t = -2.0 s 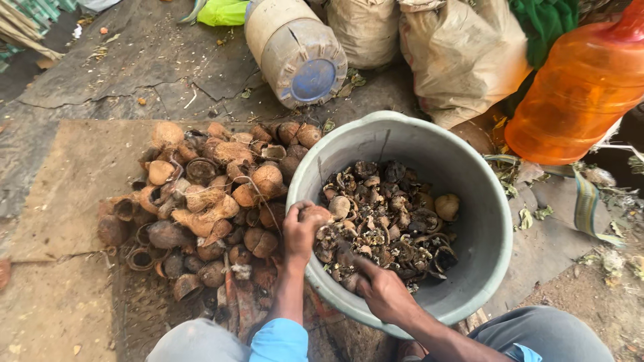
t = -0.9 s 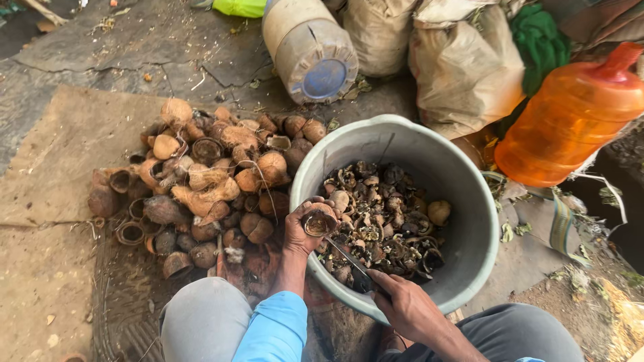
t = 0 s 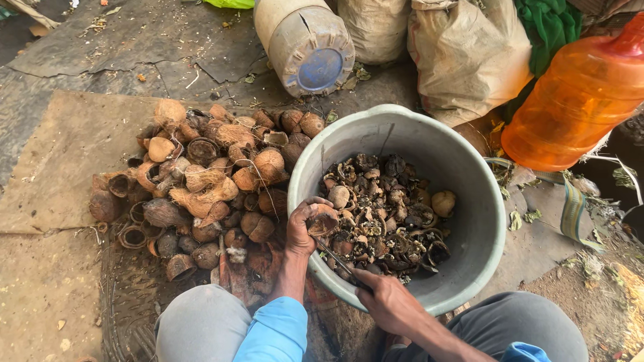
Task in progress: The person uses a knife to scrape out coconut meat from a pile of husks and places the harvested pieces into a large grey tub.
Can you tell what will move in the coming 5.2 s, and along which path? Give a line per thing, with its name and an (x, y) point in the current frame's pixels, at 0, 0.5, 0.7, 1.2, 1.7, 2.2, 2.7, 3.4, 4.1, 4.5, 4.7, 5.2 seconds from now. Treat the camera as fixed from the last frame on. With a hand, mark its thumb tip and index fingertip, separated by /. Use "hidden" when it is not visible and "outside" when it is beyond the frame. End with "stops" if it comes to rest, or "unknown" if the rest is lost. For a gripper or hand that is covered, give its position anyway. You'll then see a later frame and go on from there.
knife with dark handle: (347, 269) (345, 273) (345, 263) (352, 263) (355, 263) (352, 263) (344, 262) (347, 265) (337, 257) (339, 256) stops
left hand: (313, 205)/(322, 201) (312, 204)/(314, 198) (306, 203)/(310, 196) (313, 206)/(319, 197) (313, 204)/(319, 198) (319, 208)/(322, 201) (317, 207)/(320, 201) (310, 205)/(315, 197) (309, 206)/(317, 200) (301, 206)/(308, 199) (298, 199)/(308, 191) (305, 203)/(319, 200)
right hand: (360, 292)/(354, 273) (348, 284)/(346, 268) (351, 281)/(347, 270) (366, 292)/(363, 266) (367, 291)/(363, 266) (365, 292)/(361, 268) (355, 289)/(352, 267) (354, 285)/(353, 264) (348, 285)/(345, 262) (341, 273)/(344, 257) (347, 279)/(347, 255) (359, 289)/(351, 267)

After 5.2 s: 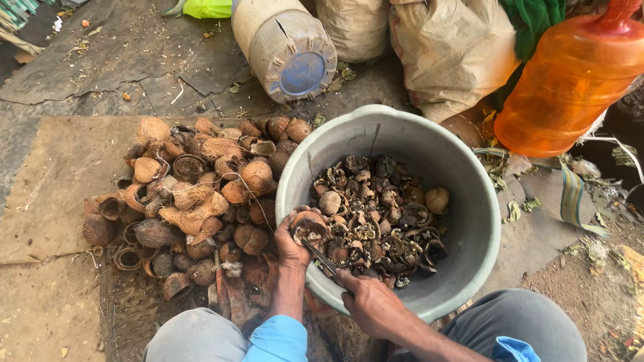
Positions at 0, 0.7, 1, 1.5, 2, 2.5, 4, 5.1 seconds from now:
half coconut shell: (309, 229) (311, 222) (312, 227) (315, 225) (314, 221) (300, 216) (309, 228) (323, 228)
left hand: (292, 212)/(306, 207) (291, 214)/(301, 207) (292, 214)/(304, 207) (304, 216)/(312, 211) (299, 212)/(307, 204) (285, 207)/(291, 202) (292, 213)/(306, 208) (309, 216)/(320, 210)
right hand: (350, 296)/(343, 273) (337, 290)/(336, 267) (348, 295)/(341, 269) (335, 281)/(333, 259) (348, 289)/(339, 262) (338, 285)/(341, 258) (337, 296)/(333, 269) (339, 287)/(335, 262)

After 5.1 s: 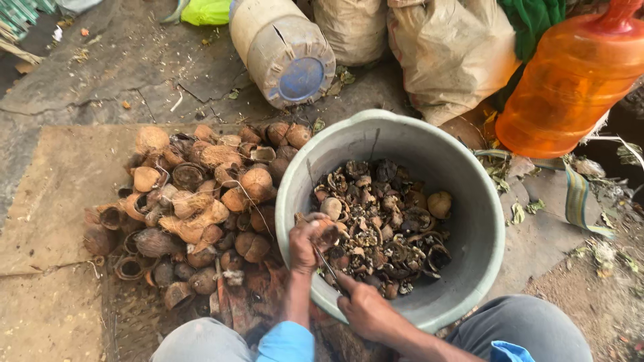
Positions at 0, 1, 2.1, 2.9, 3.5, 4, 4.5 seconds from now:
half coconut shell: (324, 234) (319, 229) (306, 234) (312, 239) (310, 234) (311, 233) (315, 232)
left hand: (310, 222)/(320, 216) (303, 220)/(314, 213) (287, 217)/(304, 211) (295, 225)/(312, 219) (295, 217)/(308, 212) (294, 218)/(308, 212) (300, 220)/(310, 213)
right hand: (340, 296)/(336, 269) (334, 292)/(329, 276) (359, 301)/(354, 269) (367, 306)/(356, 277) (343, 300)/(335, 273) (361, 309)/(352, 276) (350, 306)/(344, 279)

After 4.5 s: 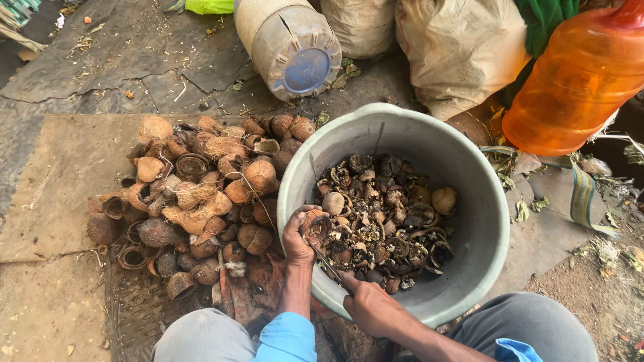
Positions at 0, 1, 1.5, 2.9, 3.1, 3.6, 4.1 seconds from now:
half coconut shell: (316, 226) (319, 231) (317, 222) (319, 241) (316, 237) (322, 235) (312, 238)
knife with dark handle: (334, 273) (346, 277) (347, 267) (360, 256) (357, 257) (348, 266) (348, 263)
left hand: (301, 214)/(311, 207) (311, 218)/(316, 211) (307, 211)/(313, 206) (299, 220)/(319, 223) (292, 225)/(317, 223) (305, 224)/(323, 221) (299, 217)/(306, 218)
right hand: (351, 300)/(345, 273) (353, 284)/(351, 275) (356, 277)/(355, 270) (377, 267)/(381, 266) (372, 271)/(373, 268) (363, 278)/(367, 281) (364, 280)/(355, 252)

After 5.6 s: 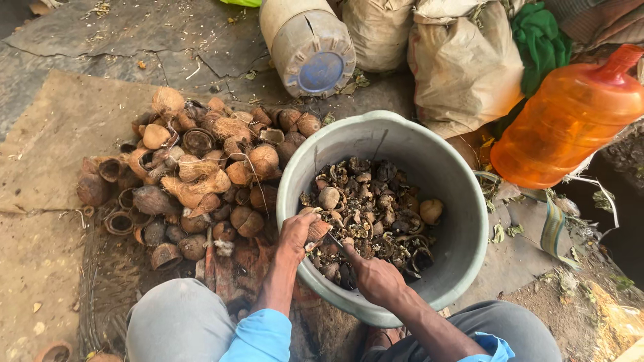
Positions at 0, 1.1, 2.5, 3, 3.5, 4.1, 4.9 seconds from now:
half coconut shell: (318, 232) (318, 225) (313, 221) (317, 223) (306, 212) (315, 219) (314, 218)
left hand: (317, 215)/(321, 213) (312, 207)/(312, 209) (308, 206)/(314, 204) (314, 211)/(319, 207) (302, 202)/(309, 199) (307, 204)/(315, 203) (301, 202)/(310, 200)
right hand: (362, 267)/(352, 241) (365, 258)/(348, 233) (368, 271)/(344, 246) (357, 284)/(340, 252) (337, 267)/(338, 245) (357, 275)/(342, 244) (356, 270)/(348, 245)

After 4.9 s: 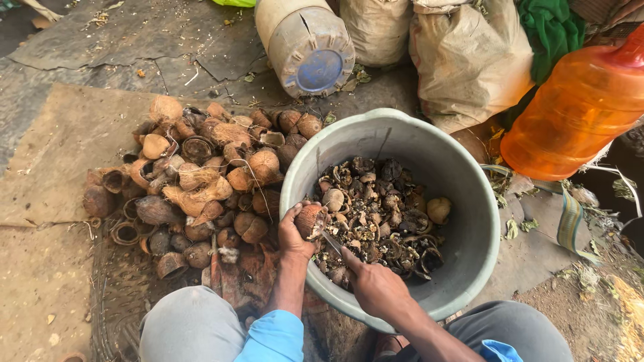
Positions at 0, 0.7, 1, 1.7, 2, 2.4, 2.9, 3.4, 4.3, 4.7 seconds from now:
knife with dark handle: (342, 251) (337, 257) (342, 255) (337, 256) (360, 254) (369, 273) (339, 277) (328, 269) (334, 266) (327, 267)
left hand: (297, 205)/(306, 203) (302, 209)/(309, 206) (299, 207)/(307, 203) (291, 204)/(300, 198) (284, 206)/(306, 201) (293, 217)/(307, 208) (297, 214)/(313, 209) stops
right hand: (356, 274)/(347, 248) (345, 280)/(338, 250) (356, 276)/(346, 253) (336, 272)/(340, 248) (353, 270)/(357, 233) (370, 306)/(364, 262) (359, 307)/(350, 278) (353, 315)/(343, 276) (357, 306)/(345, 270) (344, 307)/(336, 269)

